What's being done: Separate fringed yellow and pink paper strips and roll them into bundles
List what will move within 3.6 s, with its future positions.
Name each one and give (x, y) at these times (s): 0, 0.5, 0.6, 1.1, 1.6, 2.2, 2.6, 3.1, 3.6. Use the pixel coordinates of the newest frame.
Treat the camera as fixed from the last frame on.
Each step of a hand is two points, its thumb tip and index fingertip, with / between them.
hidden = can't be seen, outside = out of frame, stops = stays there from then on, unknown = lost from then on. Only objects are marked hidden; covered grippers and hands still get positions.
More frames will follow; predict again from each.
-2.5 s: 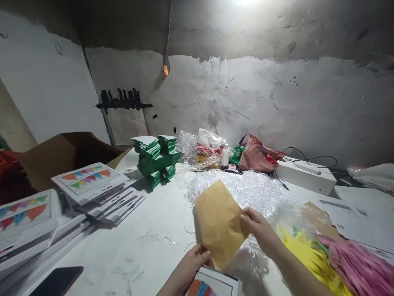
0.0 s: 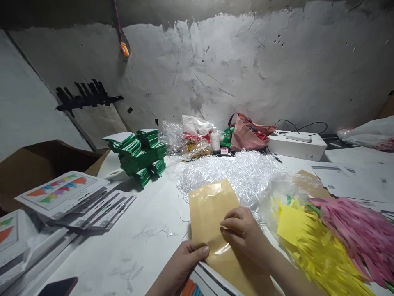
flat printed garland package: (206, 284) (208, 288) (207, 289) (208, 286) (208, 288) (210, 283) (205, 273) outside outside
left hand: (212, 248)/(220, 251) (218, 254)/(215, 269) (218, 255)/(214, 271) (217, 249)/(211, 264) (216, 249)/(206, 267) (210, 241)/(206, 253) (198, 230)/(197, 238) (185, 253)/(191, 265) outside
right hand: (224, 232)/(220, 230) (215, 243)/(211, 249) (217, 244)/(213, 251) (218, 248)/(220, 251) (221, 250)/(221, 257) (229, 238)/(234, 238) (235, 232)/(230, 226) (229, 295)/(231, 280) outside

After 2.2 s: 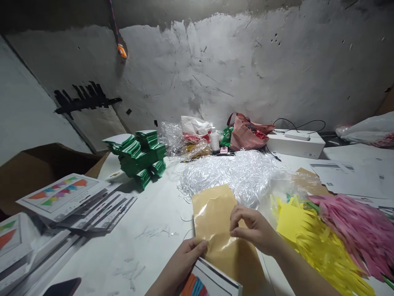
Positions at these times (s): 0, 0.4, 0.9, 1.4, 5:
flat printed garland package: (211, 281) (206, 271) outside outside hidden
left hand: (210, 240)/(206, 252) (198, 230)/(197, 238) (185, 252)/(192, 264) outside unknown
right hand: (228, 236)/(234, 237) (234, 230)/(229, 225) (227, 291)/(230, 277) outside unknown

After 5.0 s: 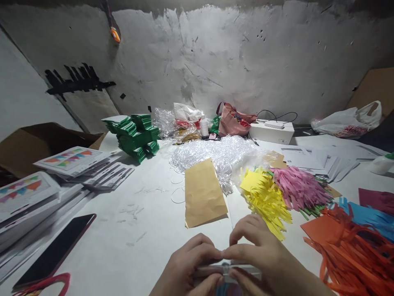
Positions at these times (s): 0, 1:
right hand: (235, 265)/(224, 260) (228, 260)/(229, 274)

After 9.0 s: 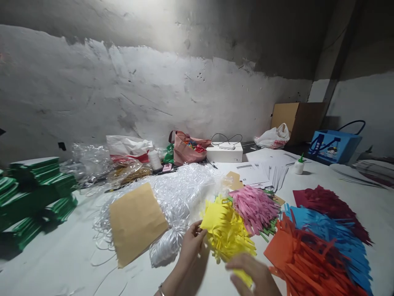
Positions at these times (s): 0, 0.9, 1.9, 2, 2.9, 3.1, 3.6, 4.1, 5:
left hand: (207, 225)/(205, 223) (207, 231)/(208, 234) (205, 230)/(204, 242) (204, 230)/(203, 242) (206, 233)/(206, 240) (205, 231)/(206, 239) (206, 231)/(208, 235) (206, 231)/(208, 234) (205, 234)/(207, 239)

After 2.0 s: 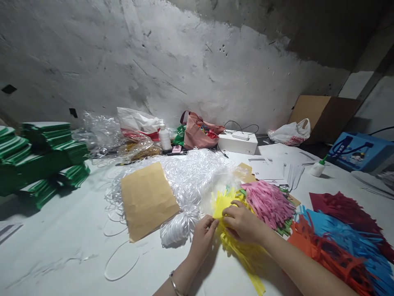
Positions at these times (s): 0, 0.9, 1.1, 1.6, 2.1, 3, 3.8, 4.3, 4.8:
yellow fringed paper sheet: (229, 220) (229, 220) (228, 220) (229, 219) (229, 219) (229, 223) (236, 227) (236, 216) (261, 177)
left hand: (217, 220)/(215, 231) (218, 222)/(217, 229) (217, 221)/(217, 228) (218, 220)/(219, 224) (218, 220)/(219, 223) (217, 223)/(219, 228) (219, 224)/(218, 220) (224, 224)/(222, 233) (216, 212)/(212, 219)
right hand: (227, 226)/(224, 226) (227, 216)/(225, 219) (227, 217)/(225, 220) (227, 221)/(228, 221) (224, 219)/(226, 222) (221, 215)/(222, 221) (218, 212)/(224, 210) (222, 191)/(226, 190) (289, 148)/(291, 148)

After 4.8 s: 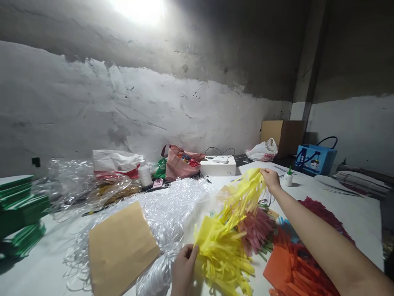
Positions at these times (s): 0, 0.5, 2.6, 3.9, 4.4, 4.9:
yellow fringed paper sheet: (241, 197) (252, 233) outside outside outside outside
left hand: (199, 243)/(197, 254) (237, 244)/(224, 211) unknown
right hand: (255, 167)/(258, 166) (267, 210)/(255, 210) outside outside outside outside

